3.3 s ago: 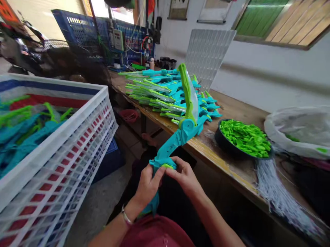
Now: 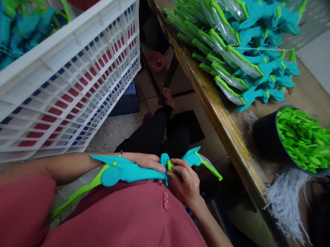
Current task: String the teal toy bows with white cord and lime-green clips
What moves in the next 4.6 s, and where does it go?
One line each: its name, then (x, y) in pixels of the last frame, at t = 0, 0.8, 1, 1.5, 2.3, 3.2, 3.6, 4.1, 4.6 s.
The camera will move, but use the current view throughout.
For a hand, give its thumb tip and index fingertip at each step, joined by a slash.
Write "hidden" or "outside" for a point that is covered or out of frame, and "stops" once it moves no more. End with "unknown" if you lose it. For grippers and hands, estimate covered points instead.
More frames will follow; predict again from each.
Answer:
teal toy bow: (163, 170) (163, 169) (165, 168) (167, 174) (165, 166) (163, 168) (163, 167) (163, 165) (169, 148)
lime-green clip: (170, 166) (168, 165) (171, 164) (170, 179) (167, 167) (163, 168) (161, 170) (161, 169) (165, 161)
left hand: (167, 170)/(164, 181) (171, 171)/(162, 178) (172, 172)/(160, 171) (169, 185)/(159, 177) (167, 174)/(154, 170) (160, 173)/(155, 171) (167, 170)/(156, 170) (169, 167)/(159, 171) (160, 150)/(170, 146)
right hand: (169, 170)/(169, 168) (170, 174)/(166, 171) (172, 175)/(171, 173) (164, 178)/(172, 174) (162, 179)/(173, 165) (161, 175)/(167, 166) (161, 175)/(168, 167) (159, 172)/(167, 162) (270, 188)/(262, 182)

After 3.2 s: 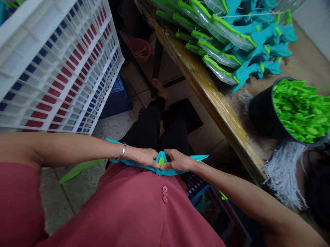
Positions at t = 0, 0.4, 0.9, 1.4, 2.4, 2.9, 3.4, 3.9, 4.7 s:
teal toy bow: (161, 162) (161, 162) (161, 160) (165, 142) (169, 137) (156, 152) (149, 149) (146, 151) (146, 151)
white cord: hidden hidden hidden hidden (188, 137) (180, 145) (210, 152) (207, 153) (205, 151)
lime-green clip: (161, 162) (160, 164) (160, 163) (163, 155) (168, 136) (156, 155) (148, 152) (147, 154) (146, 155)
left hand: (159, 168)/(154, 166) (165, 164)/(155, 165) (167, 161)/(159, 165) (156, 146)/(166, 140) (164, 149)/(168, 145) (150, 162)/(154, 154) (140, 154)/(148, 150) (140, 155)/(144, 150) (139, 156)/(143, 150)
right hand: (161, 169)/(166, 160) (161, 169)/(167, 160) (158, 167)/(165, 156) (269, 165)/(261, 160) (153, 175)/(151, 175) (209, 132)/(203, 133) (224, 141)/(222, 141) (222, 142)/(221, 140) (221, 136)/(217, 138)

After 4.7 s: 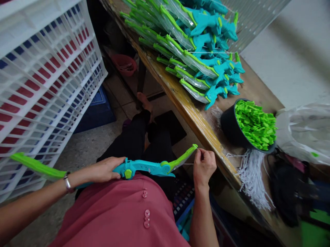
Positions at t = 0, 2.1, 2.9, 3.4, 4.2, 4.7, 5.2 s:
teal toy bow: (128, 170) (154, 163) (150, 184) (154, 183) (151, 182) (150, 181) (162, 178)
white cord: (188, 164) hidden (83, 170) (87, 173) (89, 172) (150, 179) (166, 167)
left hand: (119, 177)/(125, 169) (62, 119)/(89, 129) (58, 167)/(99, 168) (59, 167)/(100, 168) (63, 168)/(102, 167) (73, 145)/(113, 152) (100, 141)/(121, 140)

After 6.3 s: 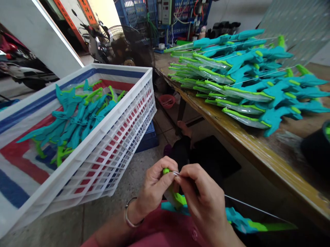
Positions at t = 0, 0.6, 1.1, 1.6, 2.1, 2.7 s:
white cord: (238, 201) (234, 198) (243, 211) (241, 208) (235, 201) (234, 200)
left hand: (173, 172)/(177, 175) (171, 168)/(174, 175) (176, 174)/(179, 178) (175, 169)/(176, 176) (174, 166)/(175, 173) (172, 165)/(174, 172)
right hand: (182, 174)/(178, 179) (181, 172)/(175, 176) (183, 180)/(178, 185) (184, 172)/(179, 174) (180, 172)/(176, 170) (175, 172)/(173, 165)

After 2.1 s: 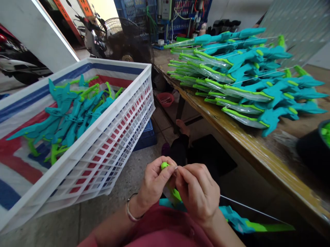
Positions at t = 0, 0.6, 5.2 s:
left hand: (173, 165)/(175, 172) (172, 165)/(173, 171) (217, 122)/(192, 117)
right hand: (180, 172)/(176, 170) (174, 171)/(173, 165) outside

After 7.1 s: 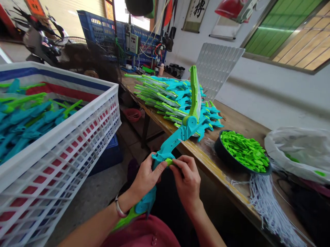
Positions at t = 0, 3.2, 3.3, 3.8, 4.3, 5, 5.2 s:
teal toy bow: (162, 157) (148, 206) (153, 208) (159, 208) (159, 210) (159, 212) (159, 213)
lime-green clip: hidden (161, 193) (162, 197) (167, 208) (164, 210) (164, 212) (165, 213)
left hand: (167, 161)/(163, 163) (148, 198)/(152, 199) (152, 204)/(156, 197) (161, 209)/(166, 200) (160, 215)/(167, 205) (161, 214)/(168, 205) (163, 212)/(168, 205)
right hand: (173, 164)/(171, 162) (165, 191)/(159, 188) (168, 195)/(161, 192) (172, 218)/(166, 201) (169, 228)/(164, 208) (163, 232)/(165, 211) (162, 232)/(169, 217)

